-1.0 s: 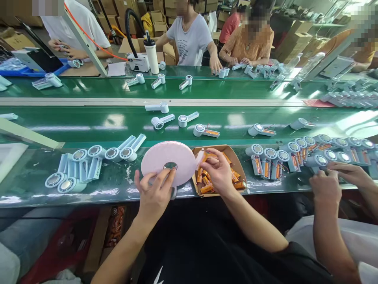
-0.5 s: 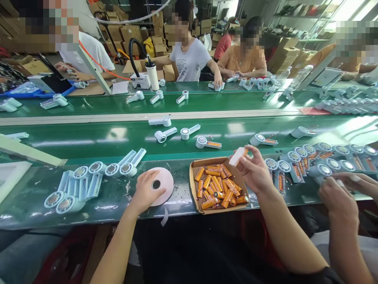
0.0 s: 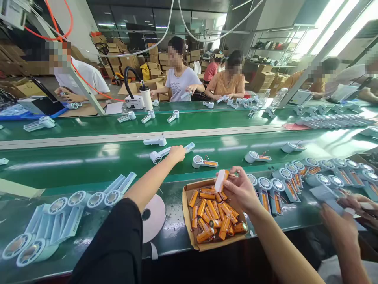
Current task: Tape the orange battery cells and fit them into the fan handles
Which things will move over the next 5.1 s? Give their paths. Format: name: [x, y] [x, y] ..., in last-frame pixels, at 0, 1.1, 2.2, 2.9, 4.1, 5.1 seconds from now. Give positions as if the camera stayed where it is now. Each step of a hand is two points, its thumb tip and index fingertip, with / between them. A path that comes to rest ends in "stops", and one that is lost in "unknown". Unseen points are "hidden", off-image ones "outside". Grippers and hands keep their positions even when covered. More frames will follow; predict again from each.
white tape roll: [151, 218] [151, 218] [152, 213] [161, 205] [168, 214] [167, 215]
light blue fan handle: [185, 150] hidden [227, 164] stops
left hand: [182, 159]/[184, 155] [184, 164]/[181, 162] [152, 242]/[152, 216] [163, 231]/[159, 209] [160, 241]/[168, 217] [158, 238]/[171, 219]
right hand: [224, 181]/[231, 175] [181, 172]/[180, 168] [180, 239]/[178, 226] [207, 208]/[193, 206] [202, 204]/[195, 203] [186, 219]/[191, 202]

